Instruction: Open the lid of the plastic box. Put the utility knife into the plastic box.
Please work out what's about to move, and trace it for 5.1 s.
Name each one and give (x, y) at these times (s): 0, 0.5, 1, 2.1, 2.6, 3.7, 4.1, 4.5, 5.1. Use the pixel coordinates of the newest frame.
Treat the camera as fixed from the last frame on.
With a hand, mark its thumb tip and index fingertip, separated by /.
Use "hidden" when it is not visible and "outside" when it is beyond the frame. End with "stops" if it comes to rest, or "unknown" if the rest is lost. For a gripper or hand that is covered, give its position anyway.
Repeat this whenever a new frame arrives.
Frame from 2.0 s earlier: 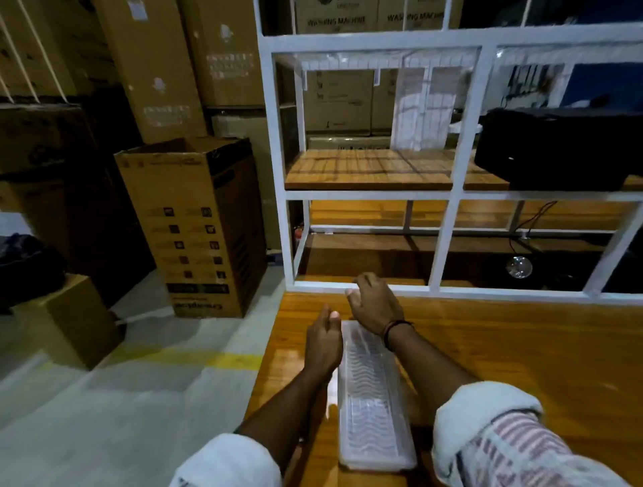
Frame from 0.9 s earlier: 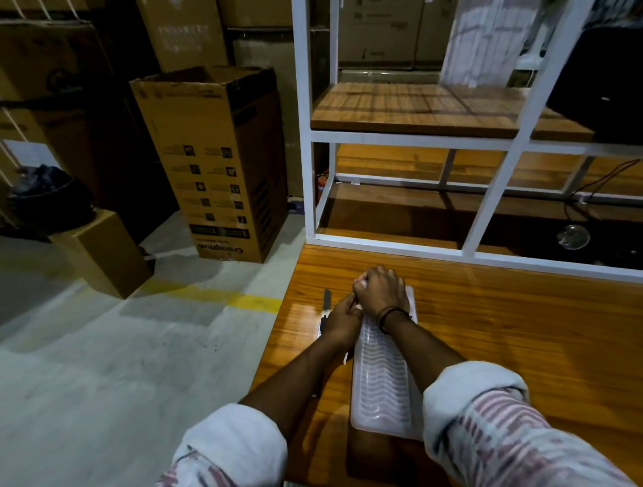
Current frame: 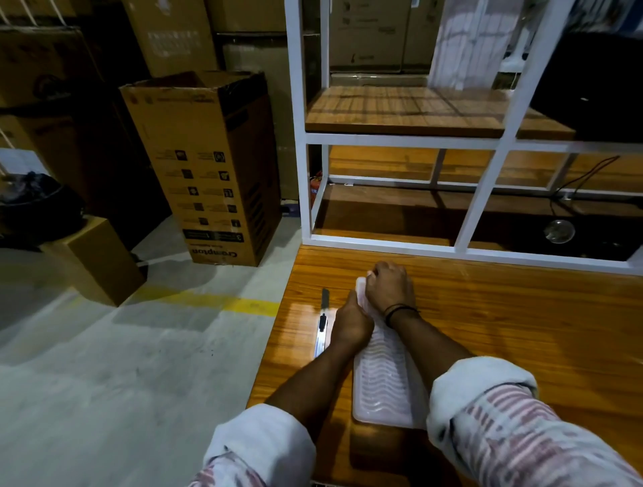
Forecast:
translucent plastic lid: (389, 350) (390, 348) (390, 349) (389, 347) (412, 331) (443, 360) stops
utility knife: (321, 325) (321, 325) (321, 325) (321, 325) (321, 325) (321, 325) (322, 335) (320, 338) (318, 340)
left hand: (370, 303)/(365, 289) (361, 304)/(364, 289) (352, 307)/(369, 305) (361, 327)/(373, 320) (368, 325)/(376, 318) (358, 326)/(371, 329) (332, 340)/(322, 327) (328, 349)/(305, 342) (319, 355)/(307, 350)
right hand: (371, 271)/(376, 272) (391, 270)/(403, 274) (361, 296)/(378, 283) (353, 417)/(370, 370) (396, 361)/(401, 312) (456, 392)/(467, 371) (419, 346)/(418, 329) (350, 333)/(344, 326) (324, 335)/(326, 324)

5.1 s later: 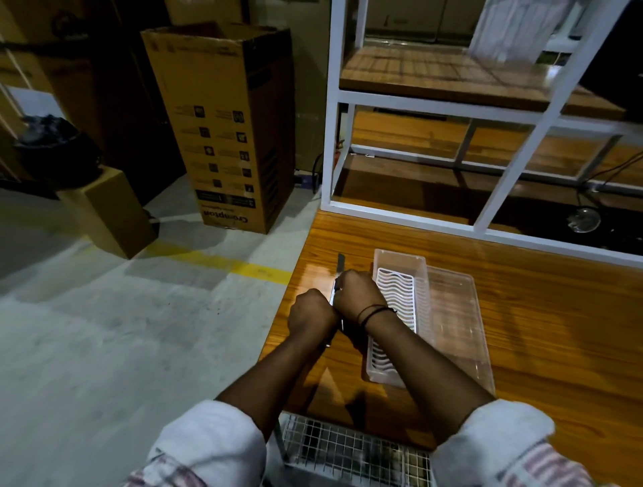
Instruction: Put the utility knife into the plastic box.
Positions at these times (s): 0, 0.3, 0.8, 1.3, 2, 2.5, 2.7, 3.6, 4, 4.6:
utility knife: (335, 298) (334, 298) (334, 297) (331, 299) (345, 278) (357, 265) (369, 258) (403, 260) (403, 264) (404, 271)
left hand: (333, 313)/(322, 308) (330, 312)/(321, 307) (336, 307)/(325, 305) (335, 306)/(335, 307) (350, 281)/(340, 281) (360, 272)/(351, 268) (379, 282)/(361, 253) (395, 320)/(396, 249) stops
right hand: (340, 295)/(341, 286) (334, 294)/(344, 263) (336, 288)/(346, 256) (338, 285)/(339, 287) (344, 250)/(345, 260) (360, 247)/(357, 246) (371, 242)/(370, 238) (404, 253)/(403, 236) (404, 261)/(405, 239) (404, 271)/(409, 240)

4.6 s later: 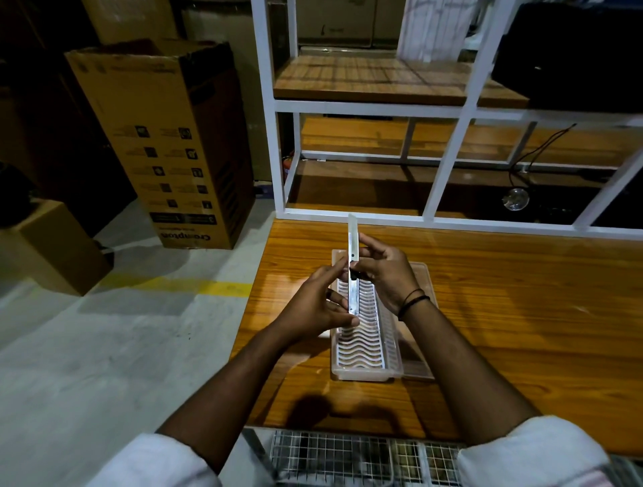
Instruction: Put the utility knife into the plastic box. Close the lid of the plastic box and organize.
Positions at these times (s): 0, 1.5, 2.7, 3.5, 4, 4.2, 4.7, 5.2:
translucent plastic lid: (412, 318) (412, 318) (412, 318) (412, 318) (416, 320) (415, 309) (373, 301) (365, 311)
utility knife: (354, 268) (353, 307) (359, 316) stops
left hand: (354, 320)/(347, 252) (340, 306)/(338, 273) (346, 256)/(350, 235) (355, 230)/(350, 214) (349, 276)/(338, 266) (357, 274)/(342, 266) (344, 280)/(343, 269) (332, 282)/(336, 279)
right hand: (356, 268)/(358, 237) (348, 311)/(354, 288) (372, 250)/(376, 225) (389, 226)/(394, 216) (389, 305)/(419, 292) (402, 274)/(414, 270) (335, 257)/(366, 250) (345, 282)/(372, 265)

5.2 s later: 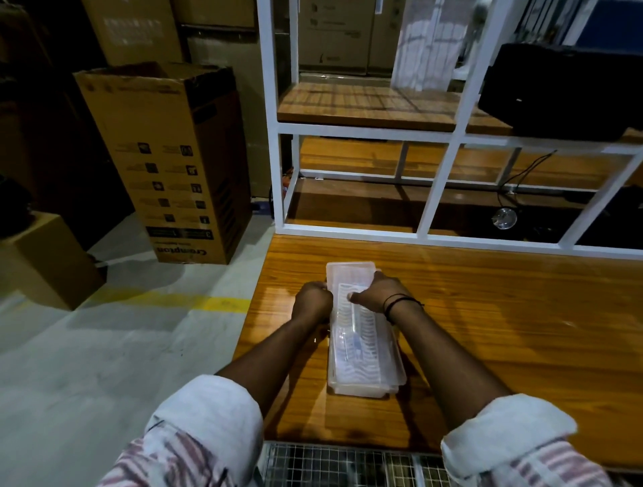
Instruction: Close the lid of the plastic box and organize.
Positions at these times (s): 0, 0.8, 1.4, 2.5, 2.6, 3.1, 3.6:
clear plastic box with white wavy insert: (359, 332) (359, 327) stops
left hand: (331, 295)/(335, 292) (338, 292)/(334, 279) (338, 284)/(331, 273) (346, 310)/(350, 275) (344, 308)/(346, 270) (342, 303)/(346, 261) (347, 296)/(343, 272)
right hand: (344, 295)/(369, 279) (360, 293)/(371, 279) (365, 290)/(377, 273) (354, 294)/(365, 264) (355, 298)/(366, 262) (355, 294)/(367, 259) (360, 290)/(360, 270)

